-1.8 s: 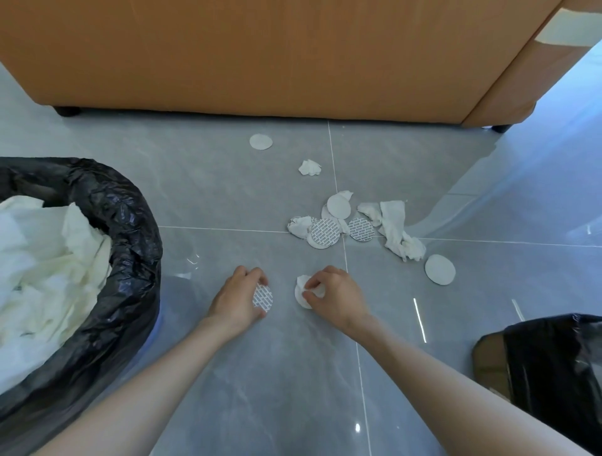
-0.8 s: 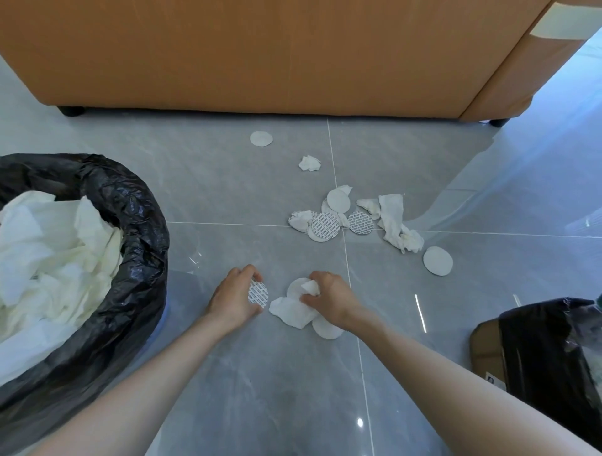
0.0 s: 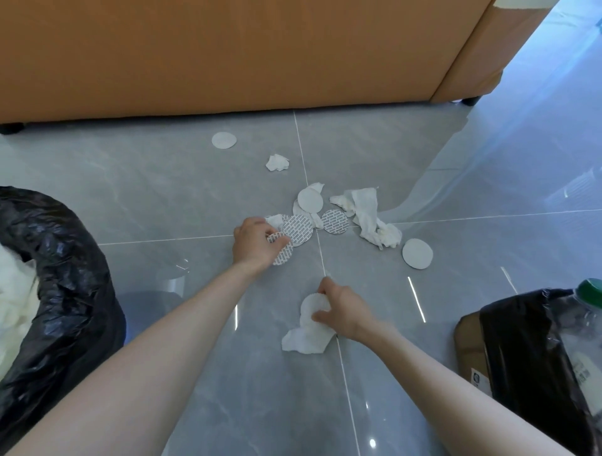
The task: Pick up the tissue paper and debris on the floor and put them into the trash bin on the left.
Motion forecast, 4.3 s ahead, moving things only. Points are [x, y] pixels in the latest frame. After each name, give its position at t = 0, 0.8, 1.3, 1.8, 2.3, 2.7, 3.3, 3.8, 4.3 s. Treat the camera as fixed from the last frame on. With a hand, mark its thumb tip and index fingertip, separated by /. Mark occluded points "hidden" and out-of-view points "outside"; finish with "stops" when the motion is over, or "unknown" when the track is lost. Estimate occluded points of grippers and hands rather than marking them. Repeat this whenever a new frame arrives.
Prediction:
printed round seal: [279, 249] [269, 249] [96, 208] outside outside outside stops
bunch of white tissue and round pads: [310, 326] [323, 259] [165, 184] outside outside stops
small crumpled tissue scrap: [275, 222] [256, 231] [78, 196] outside hidden hidden hidden hidden hidden
left hand: [287, 236]/[278, 235] [279, 243]/[273, 243] [67, 190]/[53, 182] outside outside [145, 246]/[165, 199] [221, 208]/[216, 188] [233, 161]/[231, 142] [235, 155]/[229, 141]
right hand: [314, 311]/[320, 291] [327, 257]/[340, 249] [150, 187]/[170, 161] outside [38, 241]/[22, 211] [245, 246]/[239, 229] [280, 209]/[274, 187] [270, 196]/[268, 161] [270, 198]/[269, 172]

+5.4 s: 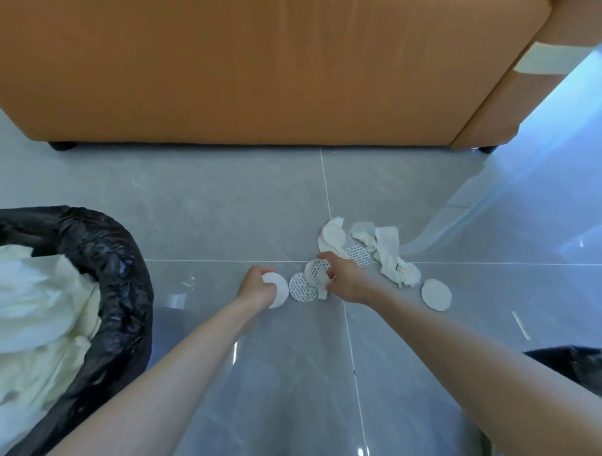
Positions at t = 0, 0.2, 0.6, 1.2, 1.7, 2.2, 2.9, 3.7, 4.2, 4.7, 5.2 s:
white round pad: [275, 290] [273, 306] [293, 333] [306, 366] [304, 372] [290, 372] [282, 328] outside outside stops
small crumpled tissue scrap: [323, 287] [323, 295] [323, 341] [333, 363] [336, 365] [338, 340] [315, 318] [5, 345] hidden hidden hidden
printed round seal: [318, 272] [317, 278] [323, 319] [328, 343] [340, 358] [331, 337] [311, 304] [20, 293] [39, 303] [57, 313] [57, 313]
printed round seal: [303, 287] [303, 287] [307, 335] [309, 344] [313, 359] [301, 360] [284, 310] outside outside stops
left hand: [265, 285]/[271, 269] [268, 301]/[267, 287] [290, 331]/[290, 328] [306, 359]/[304, 343] [303, 368]/[301, 352] [290, 372]/[289, 350] [282, 326]/[273, 305] outside [91, 271]/[94, 225] [307, 278]/[309, 252] [347, 264]/[353, 241]
right hand: [329, 283]/[320, 255] [326, 291]/[321, 262] [325, 340]/[326, 310] [336, 360]/[332, 331] [344, 360]/[337, 328] [333, 335]/[334, 308] [310, 309]/[325, 301] outside [219, 288]/[213, 268] [371, 298]/[378, 272] [393, 284]/[399, 263]

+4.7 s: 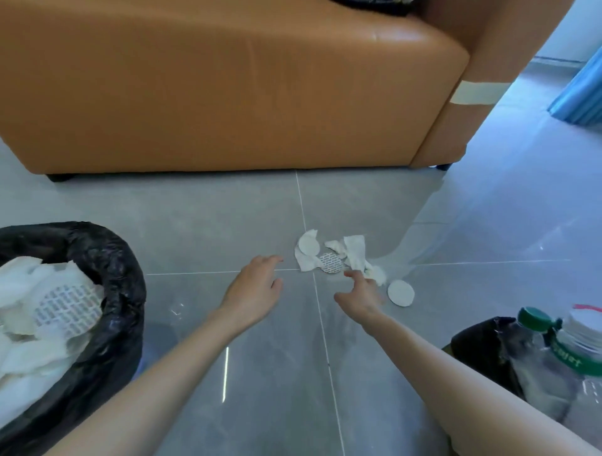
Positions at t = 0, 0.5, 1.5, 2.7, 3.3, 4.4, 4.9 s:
printed round seal: [330, 263] [330, 263] [290, 353] [265, 369] [154, 204] [78, 315] [78, 315]
white round pad with tissue scrap: [308, 247] [308, 247] [282, 317] [254, 354] [148, 216] hidden hidden
long crumpled white tissue: [362, 263] [362, 263] [307, 324] [298, 371] [183, 237] [37, 327] [50, 305]
white round pads: [401, 293] [401, 293] [348, 316] [315, 379] stops
left hand: [280, 277]/[282, 255] [319, 268]/[325, 249] [299, 347]/[288, 343] [262, 368]/[266, 351] [150, 214]/[161, 179] [61, 359]/[42, 281] [54, 330]/[41, 279]
right hand: [339, 294]/[346, 273] [361, 284]/[366, 267] [314, 342]/[322, 342] [315, 355]/[309, 356] [201, 227]/[185, 215] [106, 304]/[74, 301] [130, 281]/[100, 274]

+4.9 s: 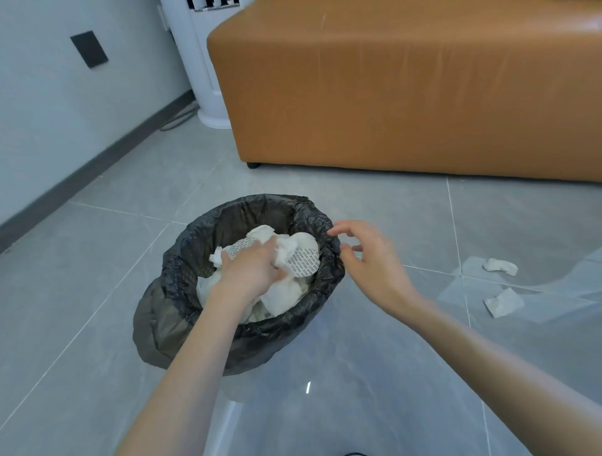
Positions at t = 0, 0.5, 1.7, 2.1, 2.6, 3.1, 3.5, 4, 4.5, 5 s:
white round pads: [515, 364] [515, 364] [572, 347] [558, 331] [539, 314] [463, 248] [331, 224] [295, 262] stops
small twisted tissue scrap: [500, 267] [500, 267] [500, 267] [509, 268] [491, 286] [431, 222] [291, 226] hidden hidden hidden
flat torn tissue piece: [503, 303] [503, 303] [515, 306] [504, 277] [481, 301] [422, 248] [291, 255] hidden hidden hidden
left hand: [283, 268]/[275, 232] [376, 220]/[388, 192] [504, 307]/[510, 304] [502, 273]/[504, 259] [493, 287]/[489, 289] [432, 222]/[433, 218] [290, 225]/[291, 221] [252, 237]/[267, 202] [299, 284]/[286, 252] [307, 236]/[294, 218]
right hand: [345, 244]/[327, 234] [438, 331]/[437, 306] [574, 358]/[580, 347] [566, 339]/[573, 328] [552, 319]/[561, 309] [483, 252]/[494, 239] [357, 234]/[343, 211] [343, 236]/[325, 220] [328, 248]/[316, 231] [383, 244]/[374, 231]

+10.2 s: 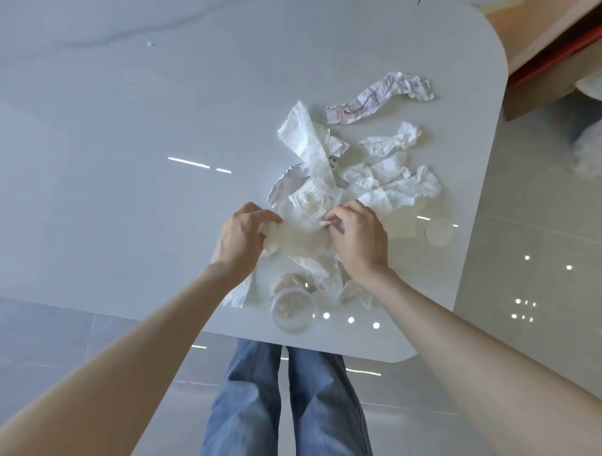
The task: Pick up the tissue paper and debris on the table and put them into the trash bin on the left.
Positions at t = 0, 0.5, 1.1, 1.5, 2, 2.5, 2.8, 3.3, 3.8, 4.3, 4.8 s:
long white tissue strip: [254, 259] [246, 218] hidden hidden hidden hidden hidden hidden outside outside outside
large crumpled white tissue: [306, 221] [334, 197] outside hidden hidden hidden hidden hidden outside outside outside
left hand: [254, 236]/[279, 222] [229, 220]/[253, 179] unknown
right hand: [332, 221]/[327, 219] [387, 195]/[383, 187] unknown

